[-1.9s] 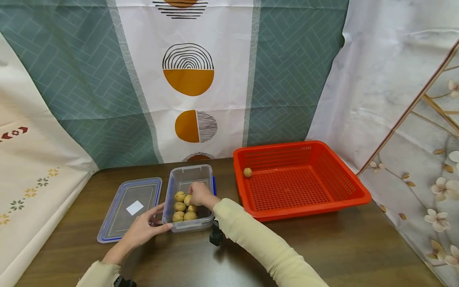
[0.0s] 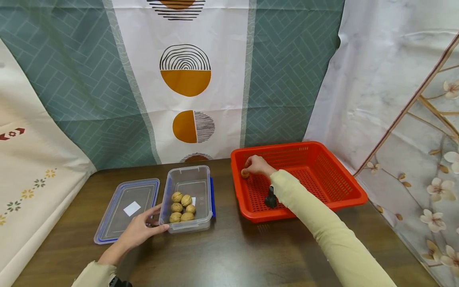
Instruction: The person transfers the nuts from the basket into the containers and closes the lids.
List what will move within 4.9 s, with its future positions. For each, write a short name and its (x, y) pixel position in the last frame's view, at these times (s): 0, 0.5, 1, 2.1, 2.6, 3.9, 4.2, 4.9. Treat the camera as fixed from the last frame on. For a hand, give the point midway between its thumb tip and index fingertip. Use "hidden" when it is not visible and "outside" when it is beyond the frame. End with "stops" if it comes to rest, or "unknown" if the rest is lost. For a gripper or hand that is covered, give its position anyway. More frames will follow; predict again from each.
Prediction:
light brown walnut: (245, 173) (246, 174) (251, 162) (196, 176) (182, 185) hidden (192, 187) (192, 187)
right hand: (242, 170) (244, 173) (248, 162) (193, 175) (180, 185) (180, 178) (187, 175) (222, 170)

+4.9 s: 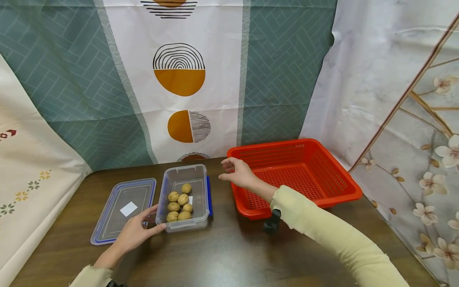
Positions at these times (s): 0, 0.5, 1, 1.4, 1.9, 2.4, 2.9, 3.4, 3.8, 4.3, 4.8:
clear blue-rimmed lid: (125, 210) (125, 210) (125, 210) (125, 210) (125, 211) (125, 210) (156, 188) (182, 184) (187, 183) (188, 178) (188, 175)
left hand: (159, 214) (158, 213) (120, 209) (98, 219) (96, 226) (94, 231) (125, 204) (152, 200) (157, 199) (159, 193) (157, 193)
right hand: (218, 171) (226, 176) (226, 181) (228, 184) (227, 184) (228, 184) (217, 182) (208, 190) (209, 191) (211, 189) (211, 180)

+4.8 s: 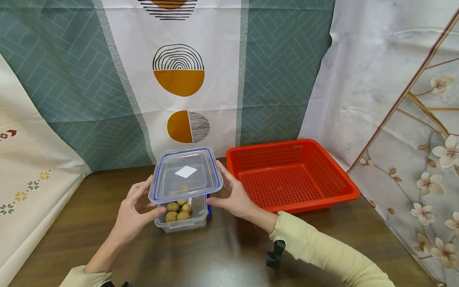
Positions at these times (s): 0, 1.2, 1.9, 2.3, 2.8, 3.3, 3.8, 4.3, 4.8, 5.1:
clear blue-rimmed lid: (186, 175) (175, 171) (182, 171) (184, 182) (176, 189) (179, 190) (180, 194) stops
left hand: (156, 192) (145, 178) (154, 181) (158, 193) (150, 195) (154, 197) stops
right hand: (209, 180) (205, 173) (211, 172) (209, 181) (197, 189) (198, 189) (199, 191) stops

